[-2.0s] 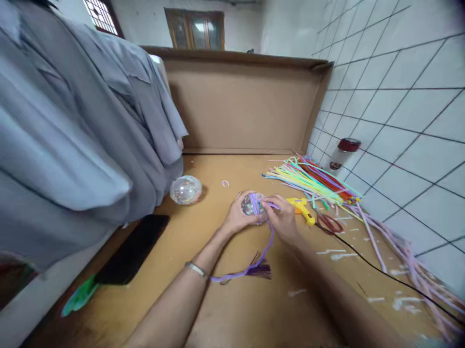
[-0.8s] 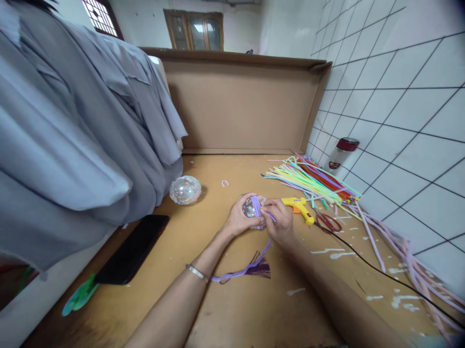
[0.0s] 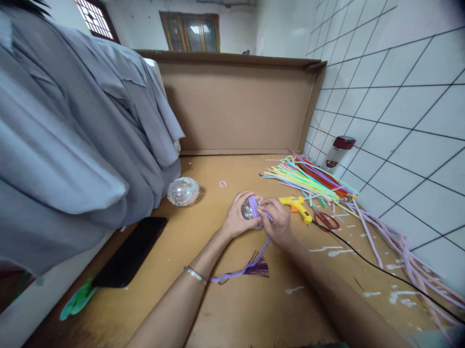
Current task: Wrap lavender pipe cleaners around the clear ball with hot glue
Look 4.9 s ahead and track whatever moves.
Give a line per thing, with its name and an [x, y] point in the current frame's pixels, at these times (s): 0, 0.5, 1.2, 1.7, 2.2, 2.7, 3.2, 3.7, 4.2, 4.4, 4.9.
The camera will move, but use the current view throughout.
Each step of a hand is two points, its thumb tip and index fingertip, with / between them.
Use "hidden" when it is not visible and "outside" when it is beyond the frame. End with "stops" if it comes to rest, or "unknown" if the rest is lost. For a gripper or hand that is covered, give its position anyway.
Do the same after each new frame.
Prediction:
lavender pipe cleaner: [256, 206] [256, 207] [256, 207] [257, 208] [256, 207] [246, 198] [246, 199] [250, 201] stops
yellow hot glue gun: [296, 205] [296, 205] [296, 205] [296, 205] [296, 205] [290, 201] [290, 189] [282, 189] stops
left hand: [258, 219]/[255, 195] [259, 218]/[253, 196] [260, 218]/[258, 199] [264, 221]/[259, 200] [261, 222]/[256, 198] [258, 212]/[244, 192] [259, 212]/[245, 192] [261, 215]/[250, 193] stops
right hand: [262, 211]/[257, 212] [263, 211]/[257, 211] [263, 211]/[257, 211] [262, 211]/[257, 209] [259, 215]/[255, 208] [288, 204]/[303, 201] [288, 197]/[298, 192] [281, 197]/[287, 192] stops

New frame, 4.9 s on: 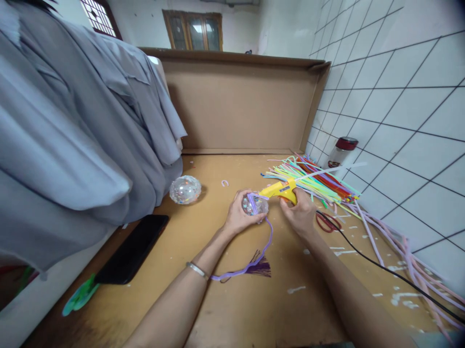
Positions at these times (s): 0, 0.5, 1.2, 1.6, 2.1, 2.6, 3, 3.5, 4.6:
yellow hot glue gun: [284, 189] [284, 190] [284, 189] [284, 189] [284, 189] [284, 190] [289, 189] [288, 200] [293, 206]
right hand: [284, 198]/[287, 192] [284, 198]/[287, 192] [284, 198]/[287, 193] [283, 197]/[287, 193] [284, 197]/[287, 194] [284, 198]/[287, 193] [287, 196]/[292, 193] [287, 201]/[295, 199] [270, 206]/[263, 204]

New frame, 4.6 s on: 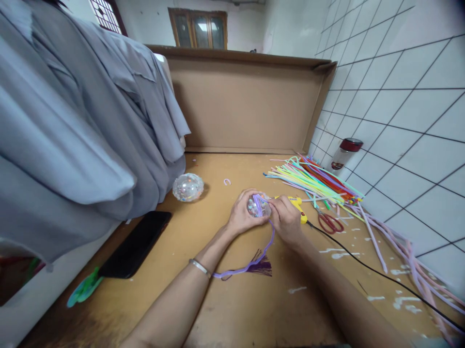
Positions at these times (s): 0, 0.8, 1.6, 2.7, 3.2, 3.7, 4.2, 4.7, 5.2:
right hand: [272, 206]/[266, 203] [269, 210]/[261, 208] [269, 211]/[261, 208] [268, 211]/[261, 210] [268, 211]/[260, 209] [268, 211]/[261, 209] [267, 211]/[261, 208] [268, 211]/[261, 208] [265, 213]/[260, 205]

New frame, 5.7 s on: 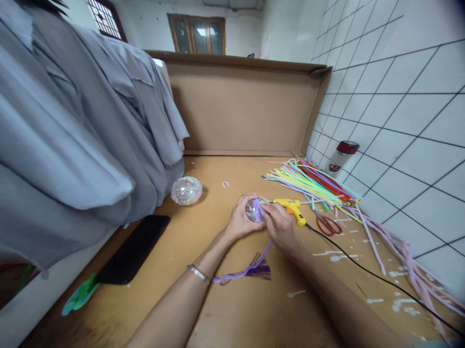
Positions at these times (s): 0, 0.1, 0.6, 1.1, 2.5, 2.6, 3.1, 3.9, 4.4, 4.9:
lavender pipe cleaner: [258, 209] [258, 209] [250, 201] [246, 200] [252, 203] stops
yellow hot glue gun: [293, 208] [293, 208] [285, 203] [289, 205] [283, 191] stops
left hand: [264, 223]/[258, 199] [264, 223]/[259, 200] [261, 214]/[249, 194] [257, 210]/[245, 193] [263, 217]/[252, 196] stops
right hand: [267, 214]/[258, 207] [266, 214]/[258, 207] [287, 199]/[285, 196] [288, 209]/[296, 210] [281, 199]/[287, 194] stops

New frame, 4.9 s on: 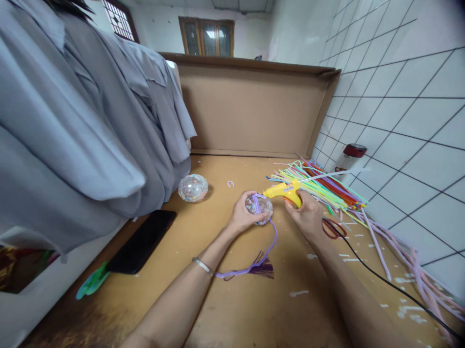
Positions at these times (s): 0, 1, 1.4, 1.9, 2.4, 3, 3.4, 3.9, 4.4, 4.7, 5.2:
yellow hot glue gun: [288, 191] [288, 191] [288, 191] [289, 191] [294, 191] [292, 204] [297, 210] stops
right hand: [287, 199]/[291, 195] [288, 199]/[292, 194] [287, 199]/[292, 194] [288, 198]/[292, 194] [291, 198]/[295, 198] [292, 203]/[299, 202] [269, 198]/[265, 190] [266, 202]/[262, 196] [267, 202]/[261, 198] stops

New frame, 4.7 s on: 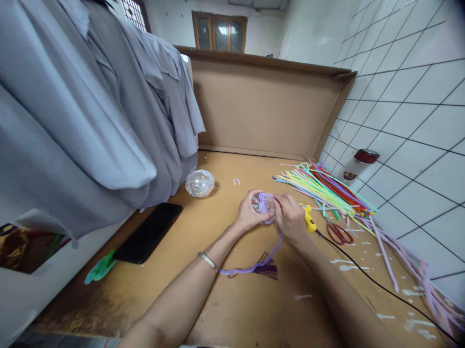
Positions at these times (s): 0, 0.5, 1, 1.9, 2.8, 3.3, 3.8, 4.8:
left hand: [271, 214]/[263, 193] [269, 215]/[263, 193] [269, 214]/[263, 192] [271, 214]/[264, 194] [271, 213]/[266, 191] [273, 217]/[267, 195] [276, 229]/[270, 197] [273, 219]/[265, 194]

